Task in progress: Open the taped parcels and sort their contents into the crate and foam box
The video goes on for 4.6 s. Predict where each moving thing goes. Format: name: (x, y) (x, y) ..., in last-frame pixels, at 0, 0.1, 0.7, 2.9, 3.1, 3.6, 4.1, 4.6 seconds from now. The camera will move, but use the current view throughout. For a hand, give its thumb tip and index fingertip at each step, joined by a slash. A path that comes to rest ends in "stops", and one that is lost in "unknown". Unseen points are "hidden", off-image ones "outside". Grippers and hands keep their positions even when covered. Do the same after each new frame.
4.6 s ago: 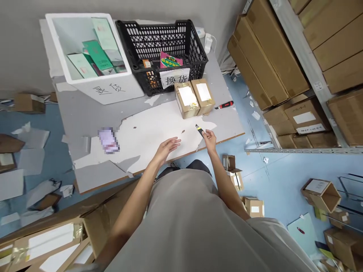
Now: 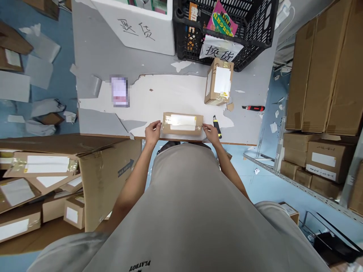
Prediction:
long taped cardboard parcel: (183, 125) (182, 120) (182, 119) (192, 119) (186, 119) (169, 121) (178, 120) (187, 118)
left hand: (160, 123)/(161, 122) (161, 125)/(162, 123) (165, 125)/(165, 124) (184, 127)/(179, 120) (169, 118)/(169, 123) (145, 123)/(148, 129) (159, 121)/(158, 122) (169, 129)/(168, 125)
right hand: (202, 127)/(200, 125) (202, 129)/(200, 126) (197, 124)/(197, 124) (212, 121)/(209, 124) (205, 121)/(203, 123) (169, 131)/(167, 130) (192, 122)/(192, 124) (204, 130)/(203, 130)

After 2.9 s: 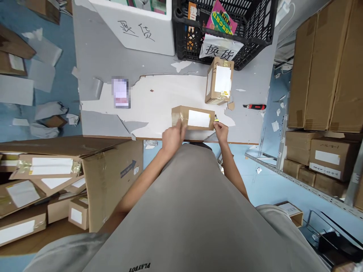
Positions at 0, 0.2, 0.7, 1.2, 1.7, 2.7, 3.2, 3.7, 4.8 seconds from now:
long taped cardboard parcel: (193, 119) (187, 119) (170, 122) (179, 120) (188, 118) (184, 120) (184, 120) (184, 120) (188, 122)
taped cardboard parcel with handwriting: (220, 81) (220, 81) (220, 81) (220, 81) (220, 81) (219, 83) (207, 75) stops
yellow and black utility knife: (217, 121) (217, 121) (217, 121) (217, 121) (217, 121) (217, 121) (218, 121) (219, 120) (167, 122)
left hand: (186, 127)/(180, 120) (170, 119)/(170, 123) (146, 123)/(149, 130) (160, 121)/(159, 122) (171, 129)/(170, 125) (209, 101)/(205, 90) (201, 94)/(197, 87) (176, 111)/(165, 103) (174, 124)/(176, 114)
right hand: (214, 120)/(211, 123) (206, 120)/(204, 123) (170, 131)/(169, 130) (193, 122)/(194, 124) (205, 130)/(204, 130) (220, 97)/(226, 93) (206, 89)/(210, 86) (214, 124)/(217, 119) (179, 124)/(179, 119)

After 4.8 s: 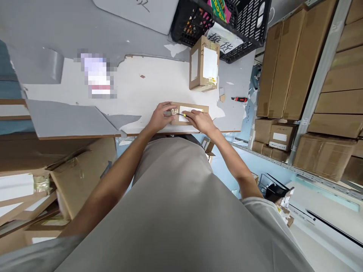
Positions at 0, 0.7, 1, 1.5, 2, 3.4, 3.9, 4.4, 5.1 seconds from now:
long taped cardboard parcel: (188, 114) (189, 112) (188, 112) (186, 111) (185, 113) (192, 109) (195, 114) stops
yellow and black utility knife: (187, 116) (192, 115) (193, 114) (206, 114) (229, 116) (226, 117) (221, 118) (199, 125) (196, 125)
left hand: (177, 117)/(176, 106) (177, 117)/(178, 105) (177, 116)/(177, 104) (175, 115)/(173, 104) (175, 114)/(171, 105) (177, 114)/(172, 107) (186, 108)/(182, 105) (189, 108)/(184, 105) (184, 109)/(184, 106)
right hand: (186, 117)/(183, 112) (186, 114)/(180, 111) (185, 112)/(180, 111) (194, 113)/(190, 114) (216, 115)/(209, 115) (210, 113)/(211, 117) (212, 115)/(211, 115) (191, 123)/(187, 123) (191, 125)/(188, 124)

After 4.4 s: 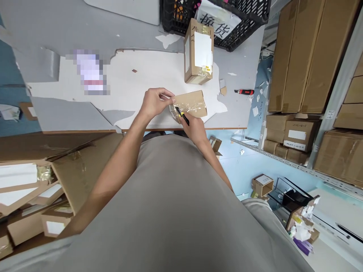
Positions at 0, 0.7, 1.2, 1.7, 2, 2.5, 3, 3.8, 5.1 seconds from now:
yellow and black utility knife: (183, 116) (180, 116) (180, 121) (179, 124) (206, 113) (204, 116) (204, 115) (204, 135) (205, 116)
left hand: (178, 100)/(174, 97) (174, 101)/(174, 99) (173, 104)/(173, 101) (172, 103)/(171, 101) (174, 98)/(169, 98) (181, 95)/(174, 93) (177, 98)/(173, 96) (174, 95)/(172, 96) (176, 95)/(173, 97)
right hand: (180, 116)/(177, 116) (181, 118)/(179, 118) (183, 123)/(180, 126) (182, 130)/(177, 133) (205, 114)/(201, 111) (204, 116)/(200, 115) (204, 116)/(201, 116) (209, 138)/(206, 139) (207, 117)/(204, 118)

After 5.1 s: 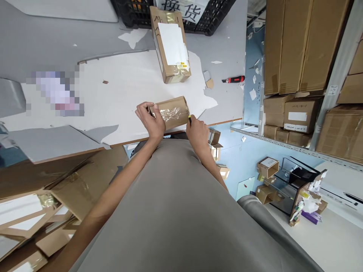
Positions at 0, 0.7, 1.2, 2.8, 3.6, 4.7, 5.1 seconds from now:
long taped cardboard parcel: (171, 113) (171, 115) (171, 115) (152, 123) (167, 121) (169, 117) (168, 117)
yellow and black utility knife: (189, 119) (190, 123) (191, 121) (182, 117) hidden (171, 120) (169, 116)
left hand: (153, 103)/(152, 105) (155, 105)/(152, 106) (154, 104)/(151, 107) (118, 116)/(114, 122) (152, 125)/(148, 117) stops
right hand: (192, 121)/(189, 121) (192, 125)/(190, 124) (193, 124)/(191, 118) (176, 107)/(176, 112) unknown

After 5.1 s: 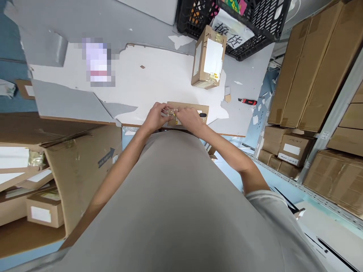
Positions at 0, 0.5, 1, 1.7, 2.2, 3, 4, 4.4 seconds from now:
long taped cardboard parcel: (187, 115) (186, 114) (185, 115) (176, 115) (186, 112) stops
yellow and black utility knife: (191, 113) (220, 119) (223, 121) (203, 125) (209, 116) (180, 120) (178, 117) (177, 131)
left hand: (172, 118)/(172, 108) (172, 117)/(171, 108) (170, 117)/(169, 108) (154, 113)/(149, 105) (170, 108)/(168, 104) (181, 104)/(176, 101) (180, 105)/(177, 101) (177, 104)/(176, 102)
right hand: (181, 114)/(177, 115) (211, 118)/(205, 118) (218, 122)/(211, 120) (200, 117)/(201, 122) (201, 112)/(203, 115) (176, 120)/(178, 111) (174, 116)/(177, 108) (178, 133)/(178, 127)

